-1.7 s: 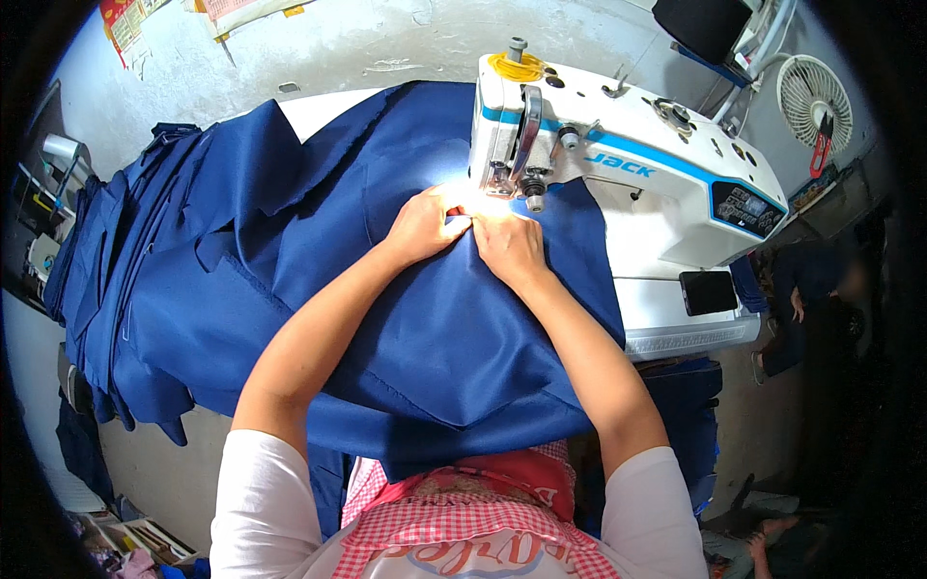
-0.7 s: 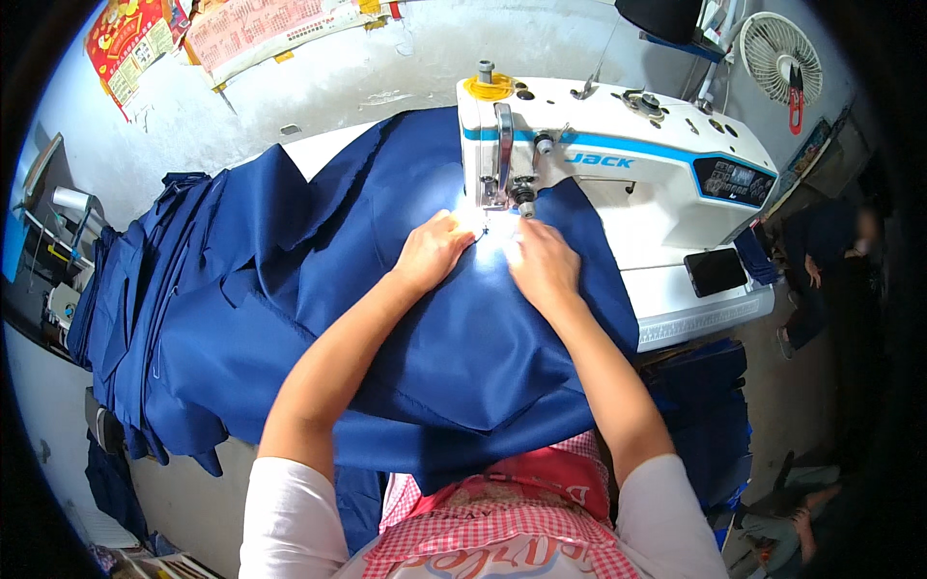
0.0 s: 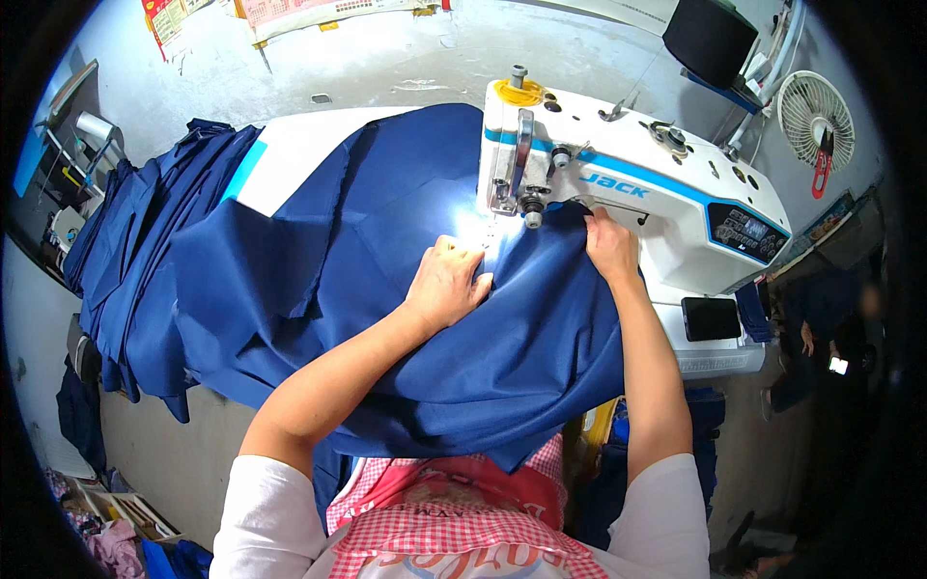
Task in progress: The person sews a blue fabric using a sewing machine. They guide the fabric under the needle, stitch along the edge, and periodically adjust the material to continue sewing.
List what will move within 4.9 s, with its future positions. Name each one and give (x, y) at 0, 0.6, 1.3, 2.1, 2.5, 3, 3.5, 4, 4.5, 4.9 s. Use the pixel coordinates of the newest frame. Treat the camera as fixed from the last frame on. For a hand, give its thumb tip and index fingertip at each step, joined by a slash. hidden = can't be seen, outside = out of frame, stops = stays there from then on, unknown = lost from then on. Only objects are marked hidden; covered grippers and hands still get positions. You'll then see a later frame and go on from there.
large blue fabric garment: (427, 297) (445, 294) (482, 314) (475, 322) (472, 314) (463, 306) (476, 295) (492, 281) (498, 278) (495, 286)
left hand: (487, 278)/(479, 259) (495, 263)/(486, 242) (507, 281)/(502, 249) (478, 313)/(479, 303) (460, 287)/(468, 277) (470, 319)/(478, 312) (482, 313)/(489, 295) (483, 277)/(488, 265) (479, 242)/(480, 235) (436, 336)/(434, 307)
right hand: (586, 217)/(594, 217) (556, 231)/(567, 216) (590, 263)/(587, 267) (499, 310)/(499, 306) (488, 274)/(486, 262) (562, 292)/(580, 284) (569, 249)/(577, 250) (563, 215)/(570, 216) (564, 202)/(568, 201) (563, 203)/(567, 196)

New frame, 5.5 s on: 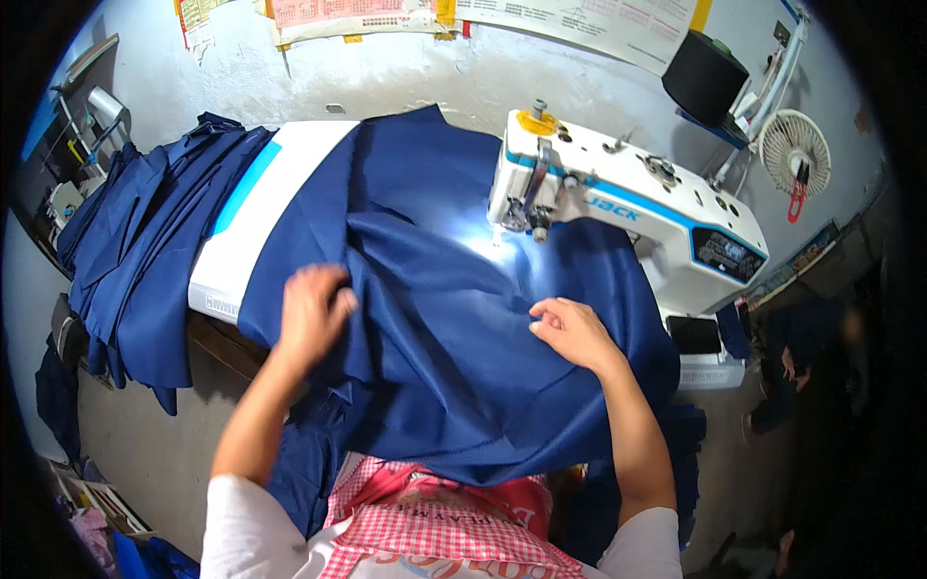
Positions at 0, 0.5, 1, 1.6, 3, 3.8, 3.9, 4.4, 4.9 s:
large blue fabric garment: (456, 311) (436, 259) (458, 263) (436, 332) (461, 290) (452, 302) (453, 300) (446, 307) (460, 290)
left hand: (345, 294)/(337, 276) (322, 212)/(317, 209) (401, 150)/(396, 146) (349, 303)/(356, 262) (415, 179)/(425, 167) (451, 306)/(456, 290) (406, 356)/(419, 332) (291, 354)/(285, 322) (403, 217)/(395, 193)
right hand: (531, 326)/(533, 316) (521, 313)/(518, 300) (495, 319)/(493, 299) (540, 433)/(534, 425) (531, 245)/(529, 236) (526, 249)/(533, 238) (522, 247)/(531, 238) (519, 232)/(528, 236) (612, 247)/(613, 250)

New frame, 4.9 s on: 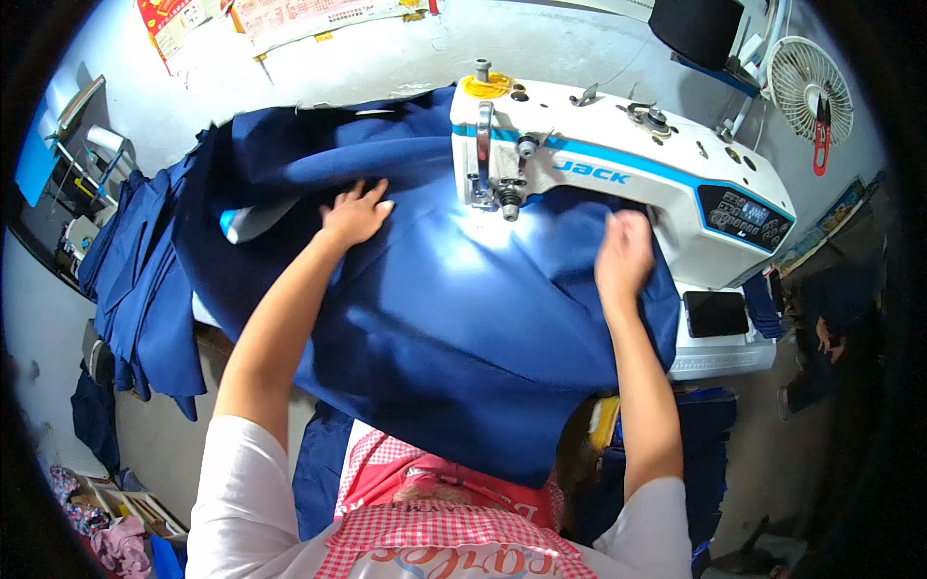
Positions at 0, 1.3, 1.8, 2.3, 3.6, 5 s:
large blue fabric garment: (435, 282) (437, 293) (465, 274) (486, 276) (406, 266) (406, 266)
small blue fabric pocket piece: hidden hidden hidden hidden (661, 485) (456, 371)
left hand: (391, 208)/(382, 184) (351, 255)/(333, 222) (404, 171)/(396, 168) (417, 241)/(413, 216) outside (422, 294)/(429, 285)
right hand: (614, 218)/(616, 221) (542, 231)/(546, 217) (593, 223)/(595, 210) (523, 323)/(524, 300) (653, 488)/(655, 489) (426, 334)/(431, 334)

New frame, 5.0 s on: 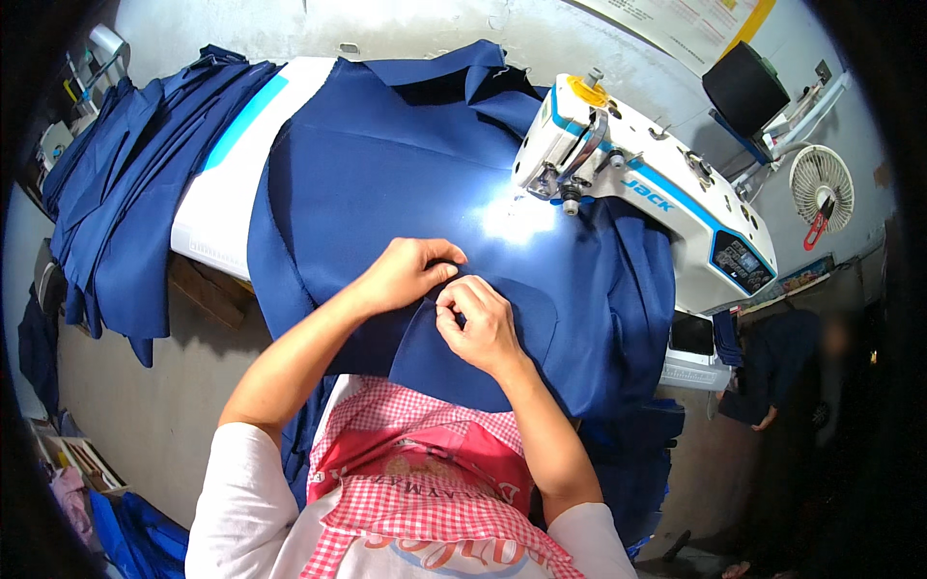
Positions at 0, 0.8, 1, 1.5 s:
small blue fabric pocket piece: (471, 345) (398, 343) (397, 291) (404, 280)
left hand: (448, 263)/(453, 255) (346, 288)/(352, 293) (433, 183)/(430, 185) (468, 215)/(464, 214)
right hand: (448, 304)/(455, 304) (458, 321)/(462, 317) (462, 272)/(468, 284) (459, 276)/(469, 291)

